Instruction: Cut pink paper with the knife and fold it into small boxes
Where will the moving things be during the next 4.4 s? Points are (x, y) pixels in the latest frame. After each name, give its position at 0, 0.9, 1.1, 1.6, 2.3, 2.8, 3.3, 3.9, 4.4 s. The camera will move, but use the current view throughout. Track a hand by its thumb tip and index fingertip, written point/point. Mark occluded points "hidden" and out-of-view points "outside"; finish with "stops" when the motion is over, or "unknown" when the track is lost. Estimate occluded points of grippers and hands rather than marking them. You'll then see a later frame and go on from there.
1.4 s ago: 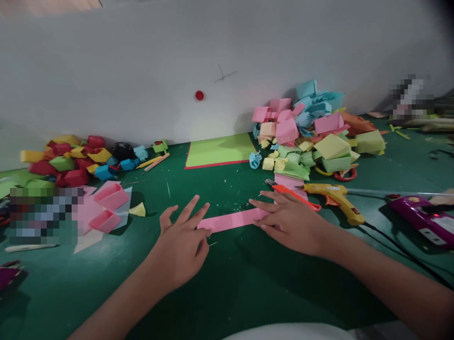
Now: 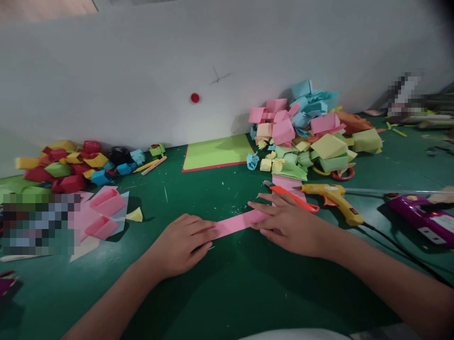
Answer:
left hand: (208, 241)/(220, 234) (210, 238)/(216, 240) (210, 238)/(215, 240) (212, 242)/(214, 245) (214, 252)/(239, 237) (209, 245)/(225, 245) (198, 242)/(205, 248) (184, 246)/(198, 254) (181, 249)/(195, 258)
right hand: (264, 230)/(253, 230) (264, 241)/(248, 226) (272, 233)/(258, 230) (261, 246)/(254, 240) (259, 253)/(235, 237) (266, 244)/(244, 239) (271, 240)/(249, 239) (277, 237)/(259, 237) (282, 234)/(266, 237)

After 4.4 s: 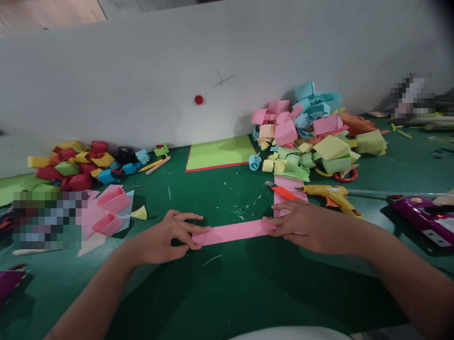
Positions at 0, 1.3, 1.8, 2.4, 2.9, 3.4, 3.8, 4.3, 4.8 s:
folded pink paper strip: (233, 231) (230, 221) (237, 218) (233, 212) (232, 211) (232, 211) (228, 210) stops
left hand: (184, 246)/(197, 256) (207, 254)/(220, 240) (234, 265)/(236, 242) (239, 245)/(238, 245) (240, 246)/(238, 247) (238, 242)/(239, 244) (237, 239)/(238, 240) (236, 240)/(231, 245) (235, 233)/(235, 231)
right hand: (283, 234)/(268, 236) (260, 224)/(254, 202) (249, 245)/(240, 221) (250, 250)/(240, 245) (249, 247)/(244, 248) (250, 242)/(247, 244) (248, 239)/(245, 239) (246, 236)/(245, 238) (247, 234)/(242, 228)

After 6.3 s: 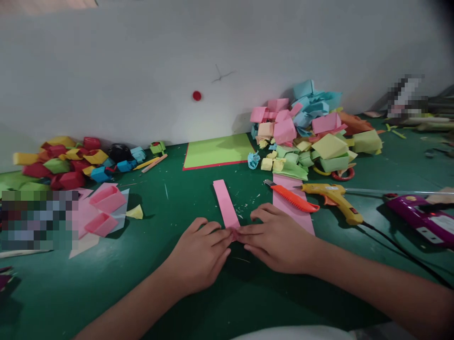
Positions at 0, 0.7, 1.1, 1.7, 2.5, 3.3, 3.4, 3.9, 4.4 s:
folded pink paper strip: (227, 209) (227, 209) (227, 207) (226, 209) (250, 260) (259, 264) (259, 263) (257, 263) (253, 263)
left hand: (229, 249)/(236, 239) (231, 246)/(235, 241) (232, 238)/(237, 234) (244, 237)/(245, 230) (250, 212)/(250, 220) (243, 218)/(246, 222) stops
right hand: (246, 245)/(235, 237) (247, 246)/(235, 236) (246, 245)/(237, 241) (250, 226)/(244, 226) (260, 212)/(267, 216) (256, 219)/(260, 220) (256, 219)/(258, 219) (258, 216)/(256, 216) (260, 222)/(260, 223)

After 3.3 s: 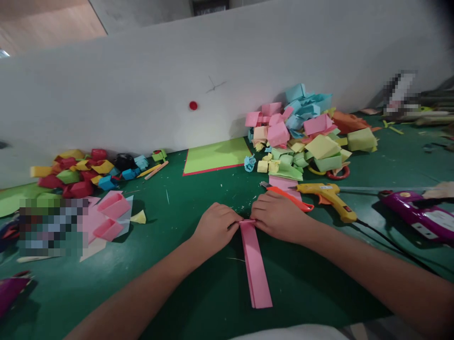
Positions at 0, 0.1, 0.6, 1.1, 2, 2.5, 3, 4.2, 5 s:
folded pink paper strip: (255, 263) (255, 263) (253, 262) (249, 263) (249, 262) (250, 255) (248, 242) (242, 264) (242, 260)
right hand: (251, 220)/(256, 221) (252, 220)/(255, 221) (253, 218)/(252, 217) (256, 223)/(256, 225) (253, 227)/(258, 229) (255, 225)/(257, 230) (255, 227)/(258, 231) (252, 225)/(255, 227) (249, 224)/(249, 220)

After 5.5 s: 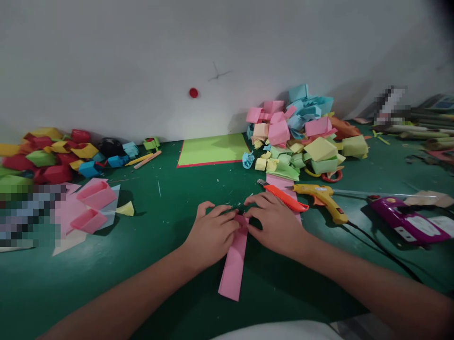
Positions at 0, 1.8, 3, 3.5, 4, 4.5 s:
folded pink paper strip: (235, 258) (237, 206) (234, 209) (233, 207) stops
right hand: (249, 221)/(247, 222) (247, 221)/(244, 221) (241, 225)/(243, 225) (240, 224)/(244, 223) (243, 222)/(238, 215) (243, 223)/(242, 220)

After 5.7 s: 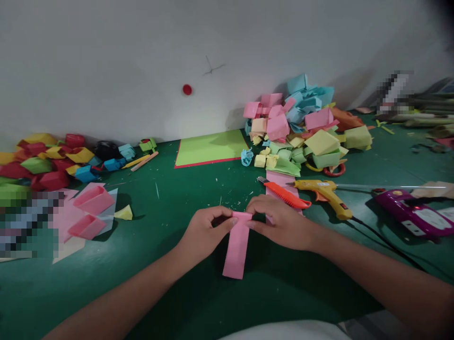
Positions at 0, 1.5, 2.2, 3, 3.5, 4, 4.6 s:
folded pink paper strip: (238, 245) (241, 250) (242, 255) (236, 217) stops
left hand: (236, 219)/(237, 223) (233, 234)/(233, 234) (234, 236)/(235, 233) (234, 229)/(235, 233) (233, 227)/(236, 226) (232, 226)/(237, 223) (237, 227)/(235, 223)
right hand: (247, 221)/(249, 222) (247, 231)/(245, 228) (247, 238)/(243, 233) (248, 233)/(242, 234) (246, 225)/(240, 223) (248, 222)/(241, 220) (244, 228)/(241, 221)

